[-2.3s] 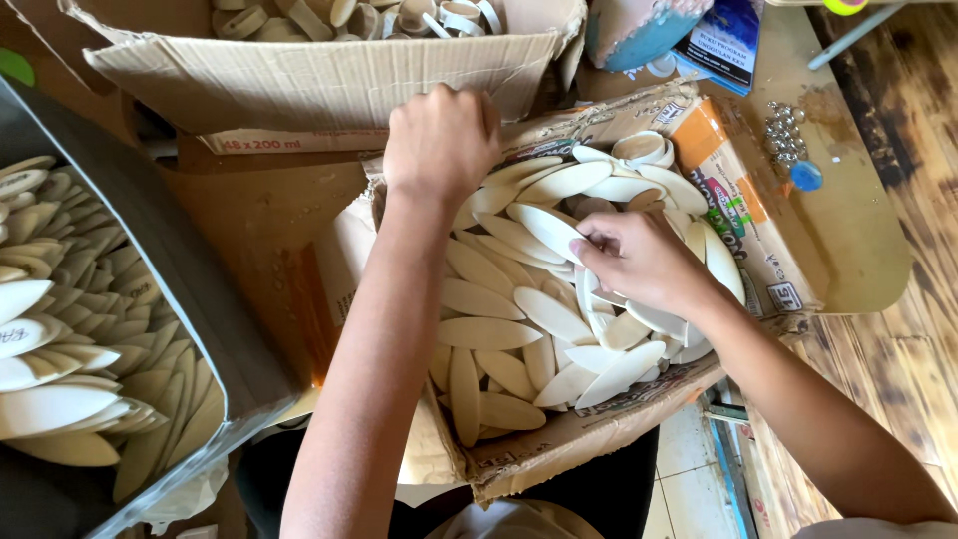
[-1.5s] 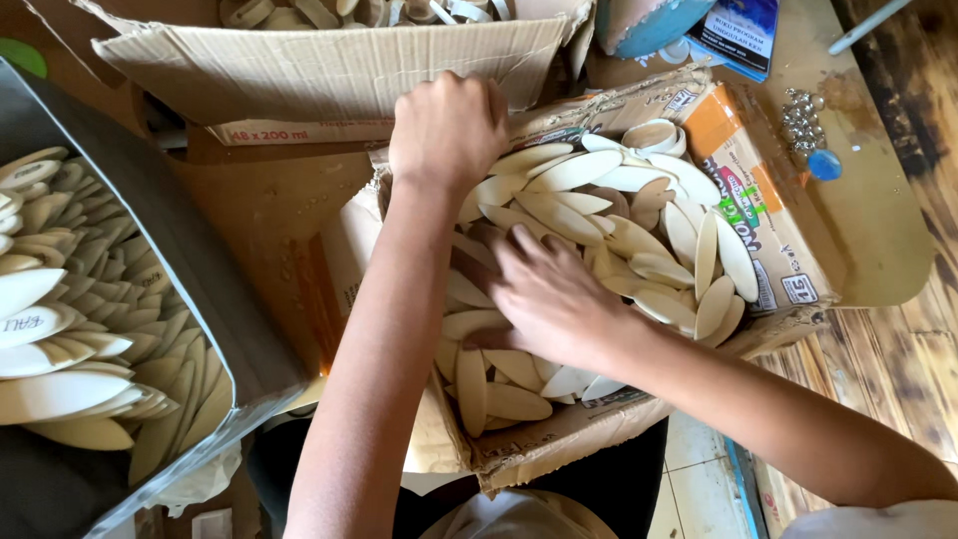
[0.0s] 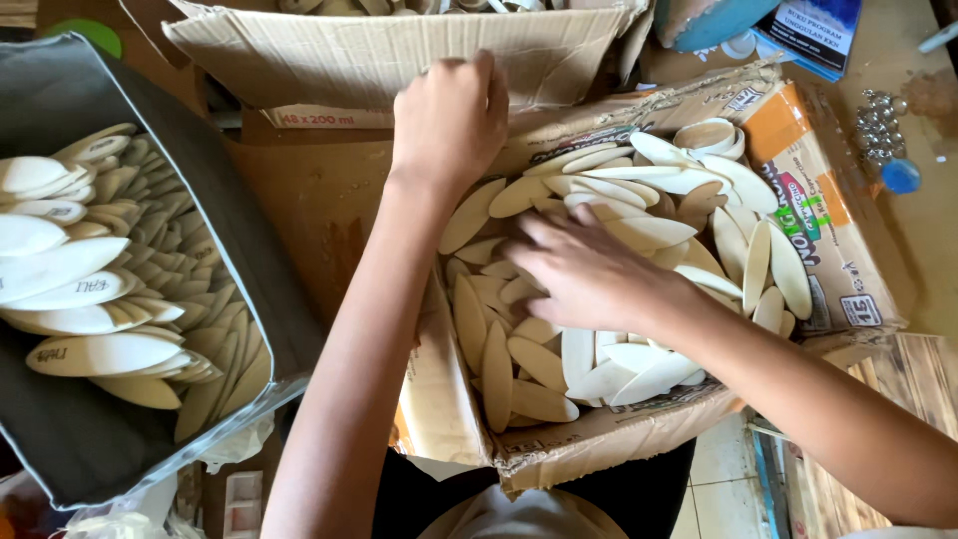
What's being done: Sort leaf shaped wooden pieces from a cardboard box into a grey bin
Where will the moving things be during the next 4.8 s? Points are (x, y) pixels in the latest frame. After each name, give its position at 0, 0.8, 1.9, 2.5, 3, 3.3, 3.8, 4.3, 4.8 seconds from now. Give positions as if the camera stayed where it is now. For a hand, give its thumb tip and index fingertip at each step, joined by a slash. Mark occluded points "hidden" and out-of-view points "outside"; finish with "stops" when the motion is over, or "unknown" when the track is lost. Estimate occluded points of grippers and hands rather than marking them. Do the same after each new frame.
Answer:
pale leaf-shaped wooden piece: hidden hidden hidden (577, 295) (656, 222) (658, 210) stops
left hand: (499, 68)/(482, 87) (505, 83)/(479, 125) (504, 85)/(478, 128) (504, 87)/(478, 123) (494, 89)/(472, 123) (489, 89)/(465, 126) (487, 90)/(460, 124) (489, 87)/(462, 121) (500, 89)/(473, 107)
right hand: (530, 309)/(514, 256) (602, 255)/(611, 251) (530, 360)/(512, 318) (612, 300)/(604, 294) (709, 247)/(705, 238) (661, 298)/(667, 276) (645, 311)/(651, 283) (577, 377)/(565, 343) (561, 369)/(538, 345)

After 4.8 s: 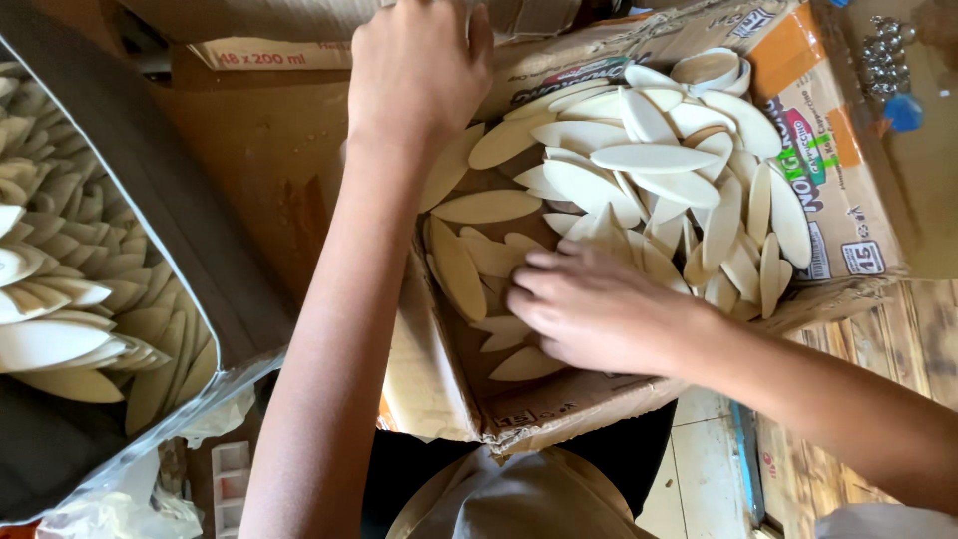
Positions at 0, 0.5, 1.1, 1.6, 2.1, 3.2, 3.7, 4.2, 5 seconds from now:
cardboard box of round wooden discs: (307, 24) (307, 24) (307, 24) (307, 24) (307, 24) (307, 24) (307, 24) (307, 24) outside
left hand: (480, 12)/(449, 36) (478, 7)/(465, 20) (479, 9)/(465, 29) (484, 5)/(452, 63) (481, 5)/(447, 58) (476, 2)/(447, 64) (632, 79)/(626, 74) (575, 148)/(563, 148) (525, 192)/(518, 193)
right hand: (554, 332)/(528, 307) (548, 255)/(532, 231) (607, 333)/(603, 306) (655, 240)/(709, 237) (565, 288)/(577, 279) (610, 272)/(588, 266) (826, 186)/(813, 175) (798, 207)/(778, 208) outside

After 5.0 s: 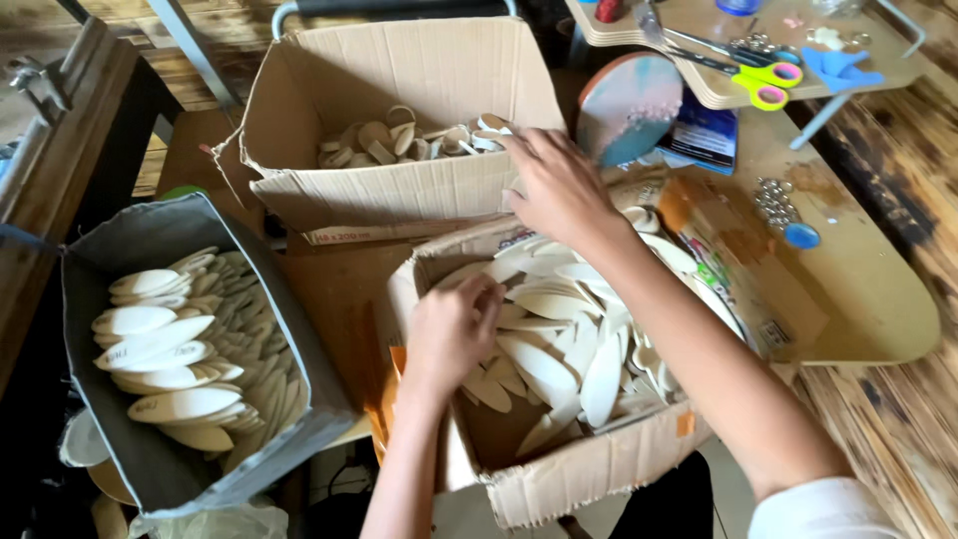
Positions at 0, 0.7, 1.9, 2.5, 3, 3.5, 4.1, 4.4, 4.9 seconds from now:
plain leaf-shaped wooden piece: hidden hidden hidden (482, 136) (472, 121) (469, 164) stops
plain leaf-shaped wooden piece: hidden (509, 177) (509, 177) (509, 177) (509, 177) (509, 177) (479, 143) (481, 145) (454, 131)
left hand: (496, 294)/(494, 296) (497, 283)/(494, 285) (437, 221)/(437, 241) (438, 221)/(439, 238) stops
right hand: (515, 193)/(506, 138) (479, 219)/(478, 212) (460, 118)/(473, 119) (486, 121)/(484, 131) (466, 95)/(460, 109) (468, 149)/(489, 140) (484, 119)/(478, 127) (488, 124)/(481, 134) (473, 121)/(481, 135)

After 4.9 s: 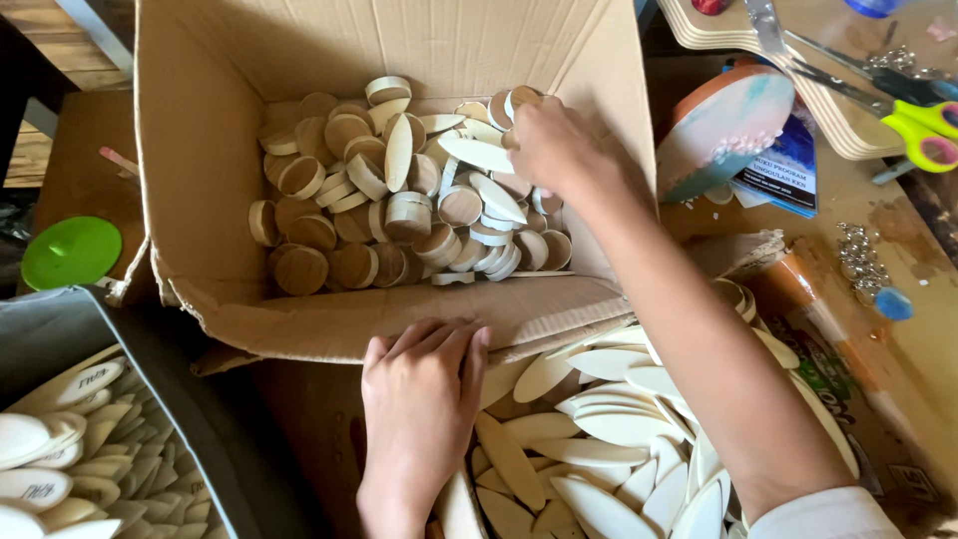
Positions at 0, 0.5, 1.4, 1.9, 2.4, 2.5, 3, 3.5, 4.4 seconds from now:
cardboard box of round wooden discs: (397, 177) (408, 161) (402, 156) (394, 158) (379, 159) (375, 164) (374, 177) (430, 185) (474, 304)
leaf-shaped wooden piece with lettering: hidden hidden hidden hidden (525, 240) (519, 249) (540, 278) (700, 379) (694, 472)
left hand: (482, 335)/(483, 347) (467, 332)/(479, 326) (463, 332)/(479, 322) (464, 337)/(478, 332) (463, 334)/(476, 339) (463, 335)/(476, 337) (461, 338)/(473, 347) (481, 318)/(458, 332) (681, 505)/(679, 509)
right hand: (513, 150)/(528, 176) (514, 244)/(470, 236) (532, 239)/(529, 256) (537, 249)/(541, 260) (558, 221)/(567, 247) (541, 249)/(527, 248) (567, 286)/(546, 280) (729, 359)/(725, 353) (721, 483)/(704, 432)

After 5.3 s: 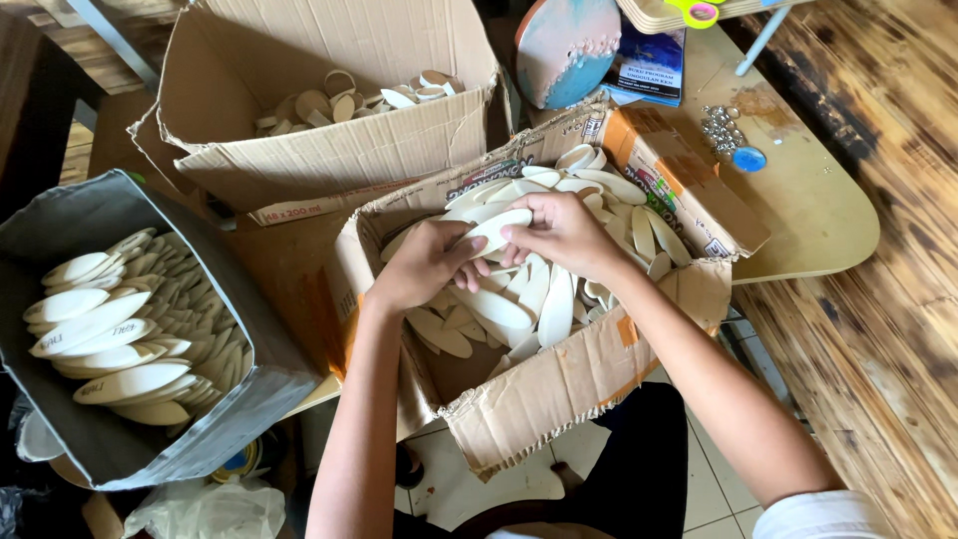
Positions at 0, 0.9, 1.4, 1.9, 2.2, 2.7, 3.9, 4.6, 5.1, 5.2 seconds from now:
leaf-shaped wooden piece with lettering: (495, 232) (498, 235) (494, 235) (497, 234) (489, 244) (495, 246) (494, 248) stops
left hand: (486, 244)/(491, 263) (487, 248)/(492, 265) (485, 247)/(490, 263) (485, 248)/(491, 253) (480, 247)/(491, 240) (480, 251)/(492, 241) (478, 251)/(490, 243) (478, 257)/(487, 247) stops
right hand: (506, 240)/(494, 226) (502, 241)/(495, 231) (506, 237)/(495, 230) (506, 233)/(495, 226) (509, 235)/(498, 228) (508, 246)/(489, 238) (499, 258)/(489, 246) (507, 259)/(495, 260) (503, 270)/(504, 258) (507, 269)/(502, 259)

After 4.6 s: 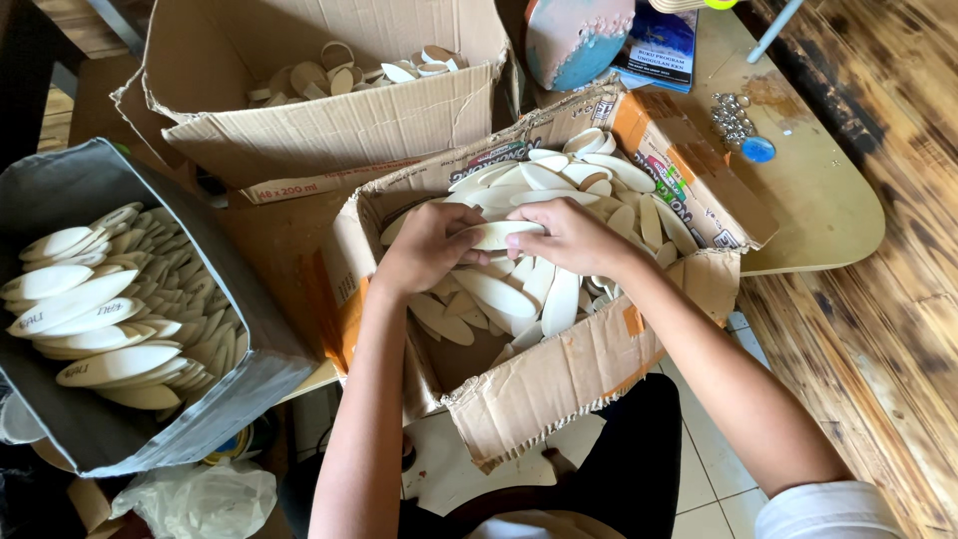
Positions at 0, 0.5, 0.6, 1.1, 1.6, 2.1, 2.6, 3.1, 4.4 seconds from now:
right hand: (514, 245)/(501, 245) (509, 255)/(510, 243) (513, 255)/(507, 245) (512, 238)/(503, 244) (511, 223)/(523, 249) (502, 234)/(533, 248) (500, 241)/(532, 249) (500, 249)/(531, 247) (502, 228)/(538, 246)

